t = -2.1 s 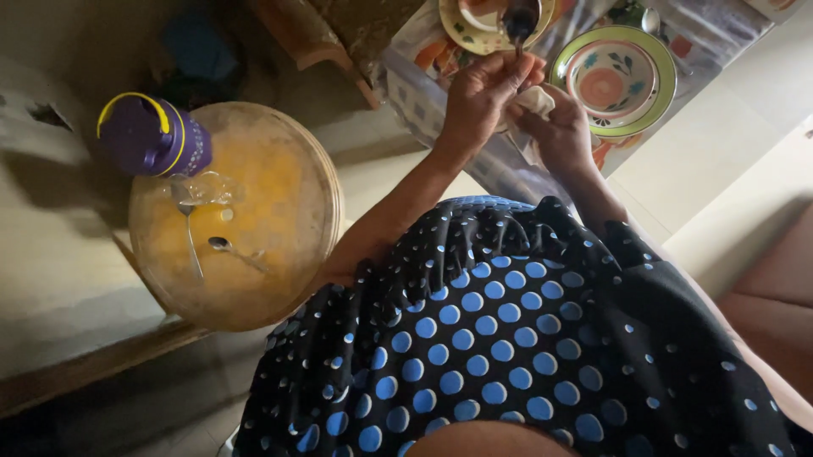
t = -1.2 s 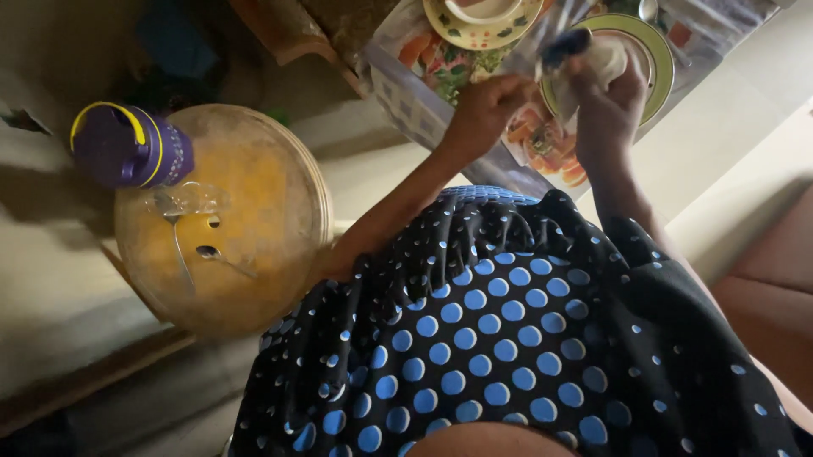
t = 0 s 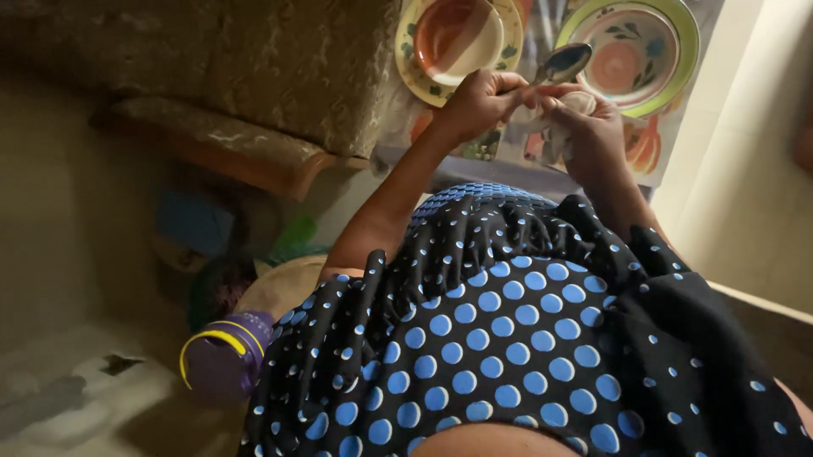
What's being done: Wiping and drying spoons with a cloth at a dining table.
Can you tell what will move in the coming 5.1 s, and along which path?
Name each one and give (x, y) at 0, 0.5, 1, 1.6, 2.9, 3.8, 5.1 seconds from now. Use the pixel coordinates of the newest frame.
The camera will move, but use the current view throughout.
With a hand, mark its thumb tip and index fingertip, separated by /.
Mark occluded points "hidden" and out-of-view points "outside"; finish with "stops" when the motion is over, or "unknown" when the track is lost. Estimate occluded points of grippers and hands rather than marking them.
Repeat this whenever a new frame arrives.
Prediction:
metal spoon: (533, 81) (574, 92) (584, 99) (503, 114) (480, 143) (467, 141) hidden
crumpled white cloth: (567, 117) (588, 122) (569, 129) (494, 131) (511, 167) (516, 160) (484, 164)
left hand: (532, 91)/(531, 105) (546, 110)/(545, 112) (548, 111)/(546, 115) (472, 114)/(473, 117) (455, 139)/(453, 134) (429, 137)/(425, 126) (451, 182)/(453, 182)
right hand: (550, 101)/(550, 92) (586, 96)/(581, 95) (570, 104)/(567, 102) (500, 109)/(502, 108) (506, 154)/(512, 156) (503, 155)/(512, 155) (468, 177)/(467, 169)

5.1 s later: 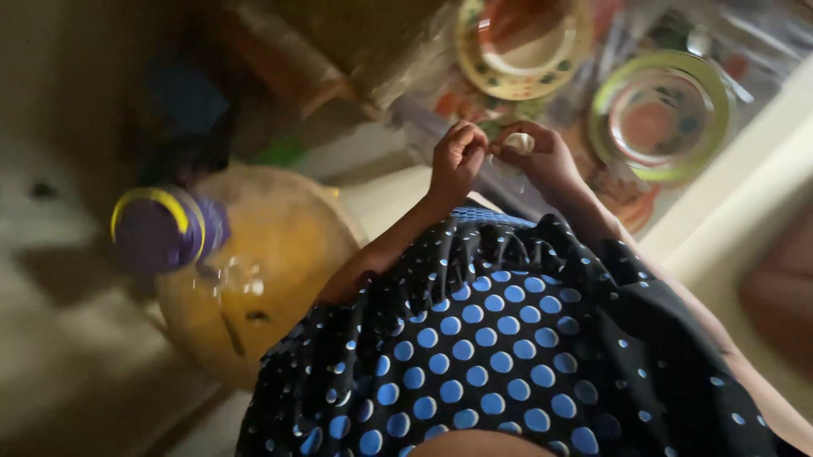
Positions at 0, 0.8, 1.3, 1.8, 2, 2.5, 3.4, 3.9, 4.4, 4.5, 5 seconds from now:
metal spoon: (269, 321) (269, 321) (269, 321) (269, 320) (270, 320) (278, 318) (290, 299) (354, 281) (455, 252) (477, 249) (539, 250)
crumpled white cloth: (517, 145) (340, 276) (321, 309) (307, 309) (308, 308) (314, 309) (302, 270) (334, 247) (455, 209) (476, 205) (590, 195)
left hand: (479, 147)/(482, 147) (322, 278)/(323, 281) (303, 312)/(295, 313) (288, 314)/(280, 318) (282, 314)/(267, 324) (280, 316)/(272, 320) (301, 303)/(298, 298) (363, 262)/(363, 250) (452, 264)/(458, 246) (465, 265)/(474, 247) (528, 262)/(534, 244)
right hand: (496, 151)/(499, 143) (327, 279)/(332, 271) (302, 313)/(304, 307) (295, 316)/(298, 309) (297, 315)/(300, 311) (302, 316)/(308, 312) (307, 276)/(292, 264) (337, 255)/(326, 242) (446, 181)/(457, 201) (473, 170)/(478, 194) (622, 149)/(595, 152)

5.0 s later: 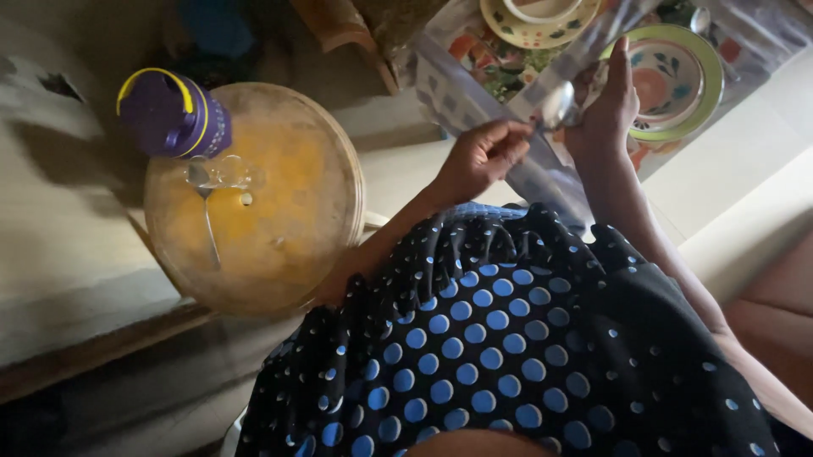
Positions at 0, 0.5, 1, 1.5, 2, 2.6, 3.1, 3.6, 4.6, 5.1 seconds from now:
metal spoon: (537, 123) (553, 88) (534, 70) (532, 95) (527, 101) (535, 114) (522, 75) (534, 88) (465, 83) (486, 97)
crumpled white cloth: (589, 96) (574, 91) (540, 94) (543, 104) (542, 110) (585, 99) (517, 102) (561, 94) (493, 126) (516, 141)
left hand: (523, 151)/(531, 136) (545, 121)/(547, 96) (509, 121)/(516, 116) (510, 131)/(513, 129) (506, 133)/(509, 134) (508, 139)/(511, 140) (502, 120)/(509, 114) (506, 120)/(502, 101) (468, 74)/(486, 72) (496, 104)/(518, 115)
right hand: (624, 43)/(600, 53) (559, 85)/(549, 73) (527, 83)/(515, 83) (557, 83)/(544, 82) (580, 78)/(566, 66) (616, 74)/(606, 60) (523, 93)/(517, 68) (543, 92)/(537, 88) (470, 130)/(475, 127) (485, 140)/(504, 113)

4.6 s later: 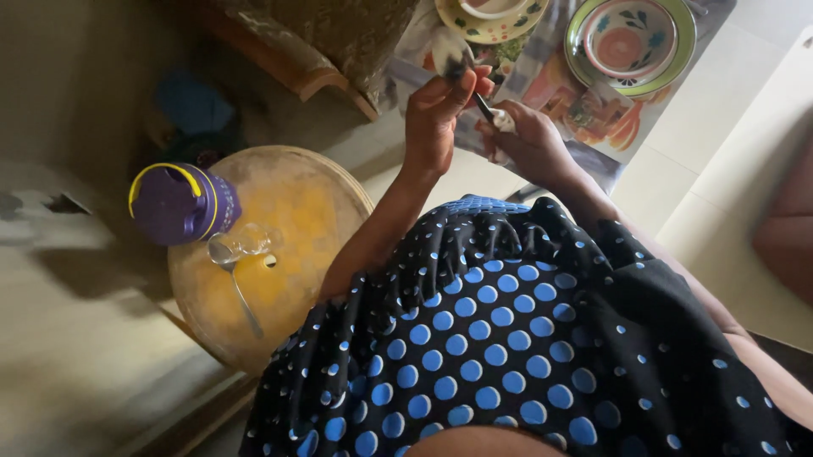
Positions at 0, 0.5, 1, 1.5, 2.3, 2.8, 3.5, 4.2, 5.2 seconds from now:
metal spoon: (473, 90) (499, 97) (465, 69) (529, 108) (549, 134) (545, 135) (559, 147) (634, 109) (670, 72)
crumpled white cloth: (503, 122) (530, 129) (558, 112) (567, 90) (609, 103) (595, 107) (605, 129) (708, 114) (745, 124)
left hand: (469, 81)/(483, 74) (506, 100)/(527, 105) (469, 85)/(490, 90) (521, 126)/(519, 143) (534, 149)/(529, 164) (528, 145)/(530, 149) (551, 158)/(545, 153) (593, 110)/(597, 104) (633, 56)/(647, 60)
right hand: (482, 132)/(485, 128) (499, 137)/(510, 106) (549, 104)/(547, 94) (549, 98)/(555, 77) (649, 61)/(627, 74) (570, 98)/(580, 94) (598, 137)/(606, 117) (706, 106)/(719, 89) (775, 87)/(767, 95)

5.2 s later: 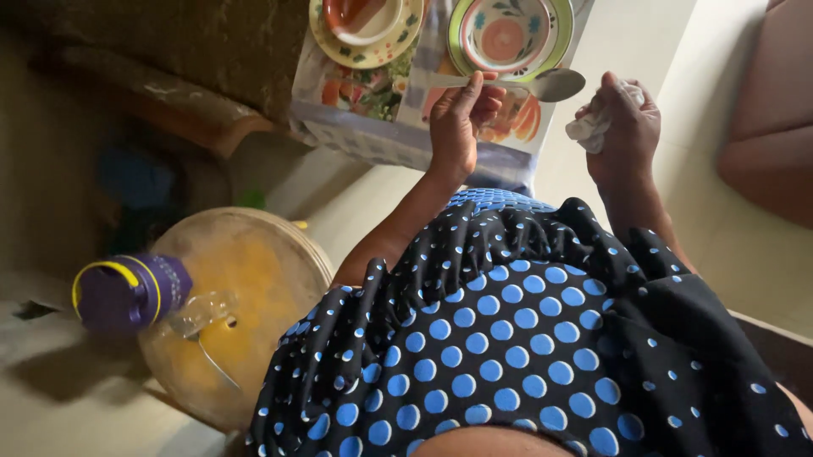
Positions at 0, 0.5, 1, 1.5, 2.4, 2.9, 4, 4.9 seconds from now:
metal spoon: (514, 84) (486, 52) (493, 40) (528, 35) (494, 31) outside outside outside
crumpled white cloth: (597, 119) (561, 102) (568, 70) (577, 51) (561, 45) (586, 11) outside outside
left hand: (474, 77)/(491, 76) (446, 48)/(464, 50) (451, 40)/(468, 43) (497, 30)/(515, 37) (462, 43)/(475, 41) (504, 18)/(510, 12) outside outside
right hand: (611, 80)/(608, 88) (566, 66)/(562, 62) (567, 33)/(563, 33) (559, 29)/(555, 39) outside/(533, 18) outside outside outside

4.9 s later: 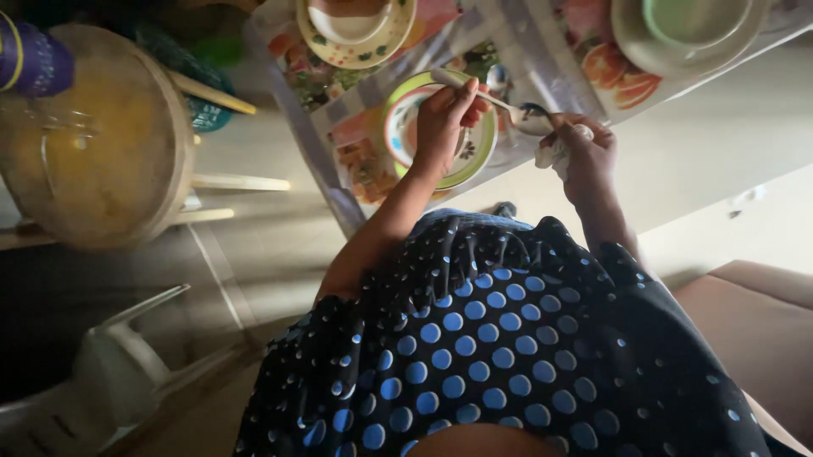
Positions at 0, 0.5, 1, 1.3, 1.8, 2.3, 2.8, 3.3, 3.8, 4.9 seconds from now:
metal spoon: (495, 100) (538, 57) (529, 15) outside outside outside outside outside hidden hidden
crumpled white cloth: (558, 150) (584, 124) (568, 90) (569, 68) (580, 17) outside outside (549, 2) (555, 5) (451, 71)
left hand: (472, 83)/(485, 90) (532, 73)/(533, 67) (532, 70)/(535, 51) (536, 49)/(535, 37) (549, 2)/outside outside outside outside outside (429, 65)/(444, 68)
right hand: (560, 121)/(555, 121) (592, 96)/(584, 94) (578, 58)/(573, 57) (580, 38)/(575, 36) outside outside outside outside outside (443, 92)/(430, 53)

